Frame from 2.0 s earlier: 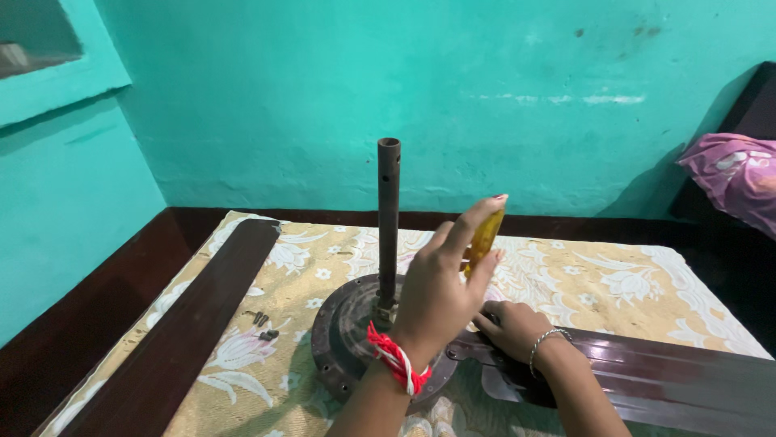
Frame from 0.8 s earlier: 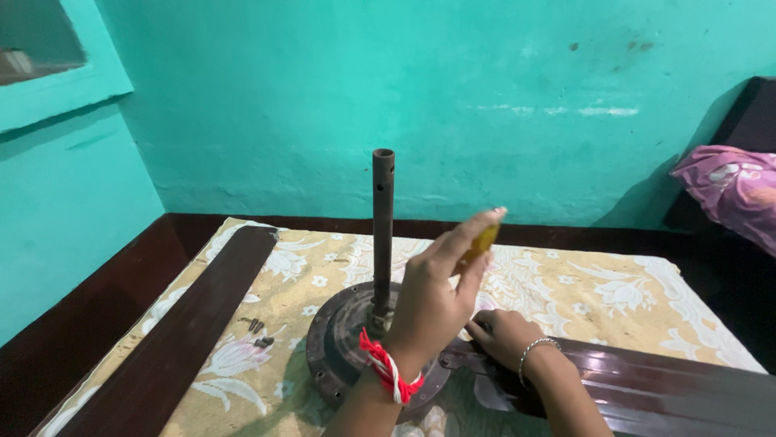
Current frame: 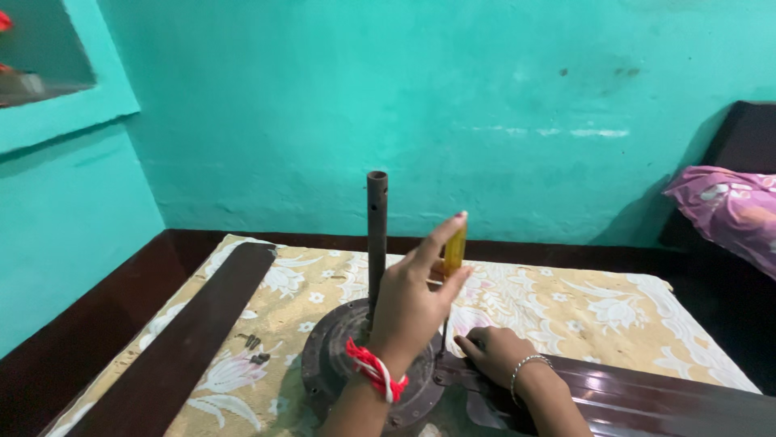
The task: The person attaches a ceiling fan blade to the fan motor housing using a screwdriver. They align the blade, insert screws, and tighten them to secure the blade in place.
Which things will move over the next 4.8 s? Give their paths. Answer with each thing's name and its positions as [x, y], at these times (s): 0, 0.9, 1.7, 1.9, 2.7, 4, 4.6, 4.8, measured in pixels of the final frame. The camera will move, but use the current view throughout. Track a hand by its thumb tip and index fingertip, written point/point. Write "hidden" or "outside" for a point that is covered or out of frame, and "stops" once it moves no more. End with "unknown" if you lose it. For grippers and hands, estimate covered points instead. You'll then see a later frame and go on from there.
left hand: [472, 268]/[463, 212] [473, 277]/[463, 220] [452, 261]/[457, 220] [473, 265]/[457, 218] [470, 271]/[461, 219] [451, 274]/[441, 219] [471, 271]/[453, 217] [474, 272]/[456, 223]
right hand: [459, 340]/[472, 351] [462, 339]/[473, 347] [467, 339]/[493, 359] stops

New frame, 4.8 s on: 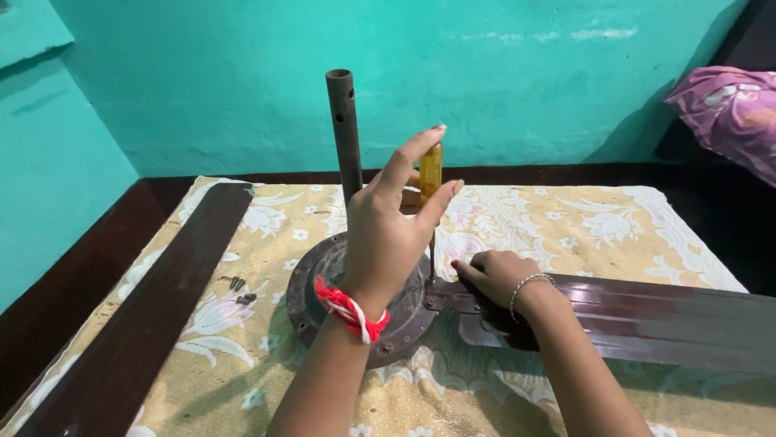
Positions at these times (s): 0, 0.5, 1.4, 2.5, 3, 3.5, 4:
yellow-handled screwdriver: [432, 204] [444, 210] [434, 205] [448, 206] [437, 205] [459, 198] [462, 204]
left hand: [459, 186]/[438, 129] [471, 137]/[466, 137] [460, 138]/[442, 136] [473, 158]/[463, 141] [453, 190]/[430, 163] [419, 261]/[419, 241] [410, 283]/[407, 270]
right hand: [455, 266]/[476, 280] [455, 266]/[475, 283] [454, 260]/[473, 275] [453, 262]/[460, 265] [417, 148]/[451, 167] [445, 153]/[485, 174] [459, 165]/[452, 163]

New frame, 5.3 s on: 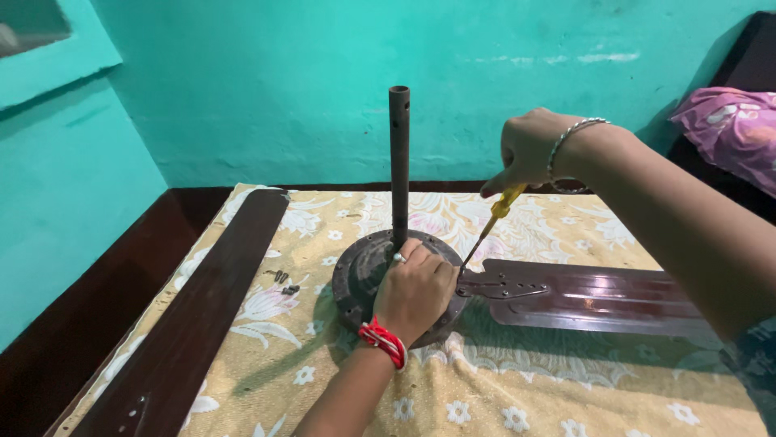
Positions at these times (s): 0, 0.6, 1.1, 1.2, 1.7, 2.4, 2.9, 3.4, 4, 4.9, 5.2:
yellow-handled screwdriver: [501, 208] [495, 202] [479, 200] [484, 201] [473, 195] [473, 198] [476, 200] [459, 202] [503, 220] [535, 252] [531, 252]
right hand: [488, 198]/[529, 190] [480, 199]/[525, 198] [483, 205]/[511, 198] [470, 180]/[519, 197] [484, 204]/[513, 191] [481, 191]/[513, 189] [476, 182]/[522, 195] [495, 221]/[506, 203] [532, 226]/[541, 218] [558, 263]/[553, 255] [525, 246]/[521, 239]

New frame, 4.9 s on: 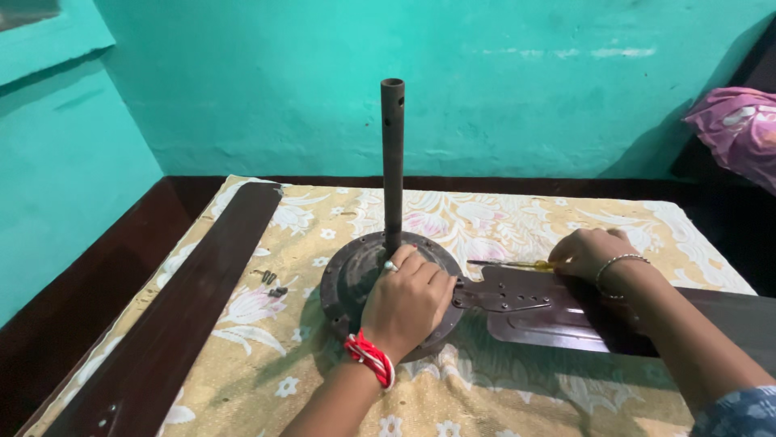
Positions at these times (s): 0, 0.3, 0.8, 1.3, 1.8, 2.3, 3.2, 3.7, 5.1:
small dark screw: hidden hidden [456, 275] hidden hidden hidden [281, 253] hidden [301, 258]
left hand: [454, 282]/[438, 286] [455, 281]/[438, 285] [448, 280]/[434, 286] [441, 283]/[438, 277] [399, 223]/[393, 215] [282, 221]/[245, 176] [245, 251]/[225, 230] [250, 253]/[232, 229] [490, 270]/[487, 247]
right hand: [562, 270]/[557, 261] [527, 252]/[524, 244] [466, 283]/[453, 271] [466, 286]/[452, 261] [411, 258]/[407, 243] [295, 244]/[289, 234] [290, 248]/[287, 242] [310, 252]/[306, 248] [558, 266]/[555, 256]

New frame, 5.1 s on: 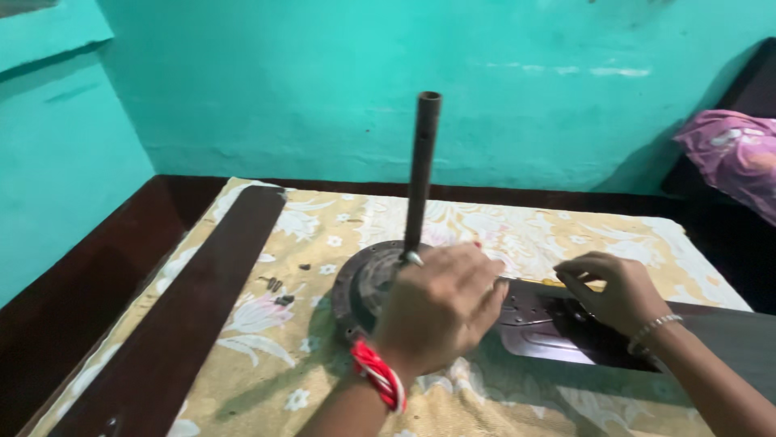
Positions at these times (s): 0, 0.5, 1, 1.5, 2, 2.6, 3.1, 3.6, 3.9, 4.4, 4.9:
yellow-handled screwdriver: [546, 282] [546, 278] [550, 243] [526, 255] [549, 269] [534, 270] [527, 278] [503, 283] [495, 280] [505, 282] [505, 281]
left hand: [507, 285]/[503, 262] [494, 324]/[488, 279] [491, 327]/[475, 294] [453, 260]/[381, 212] [451, 292]/[406, 212] [451, 286]/[400, 217] stops
right hand: [564, 279]/[560, 270] [564, 286]/[558, 276] [570, 261]/[567, 255] [550, 267]/[549, 247] [576, 266]/[578, 251] [549, 260]/[554, 245] [545, 263]/[553, 248] [519, 266]/[522, 248] [514, 263]/[519, 244] [522, 261]/[525, 241] [525, 258]/[528, 241]

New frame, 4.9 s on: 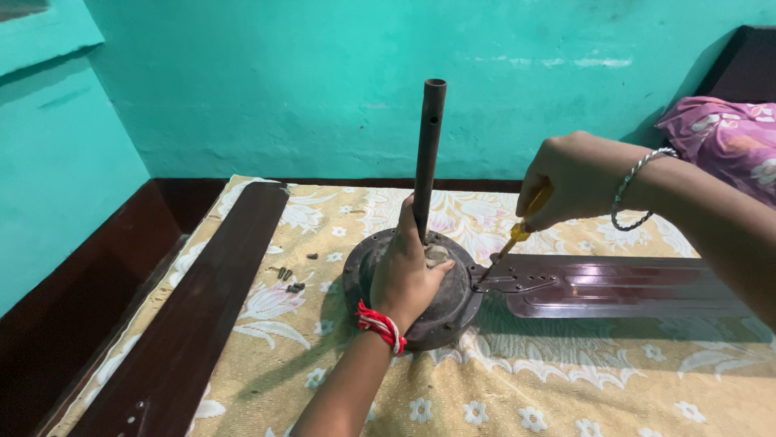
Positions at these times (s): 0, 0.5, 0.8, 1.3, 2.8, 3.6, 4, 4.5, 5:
yellow-handled screwdriver: [519, 232] [519, 233] [512, 233] [516, 233] [507, 227] [505, 221] [518, 226] [509, 230] [506, 236]
left hand: [453, 262]/[405, 195] [454, 263]/[406, 195] [454, 261]/[406, 194] [454, 261]/[407, 194] [452, 263]/[409, 198] [448, 261]/[404, 196] [455, 262]/[418, 197] [451, 260]/[406, 195] [454, 264]/[420, 201]
right hand: [526, 230]/[528, 215] [523, 231]/[524, 213] [512, 235]/[510, 213] [519, 231]/[519, 213] [501, 219]/[537, 214] [495, 212]/[526, 216] [518, 222]/[550, 214] [507, 231]/[527, 228] [523, 232]/[535, 221]

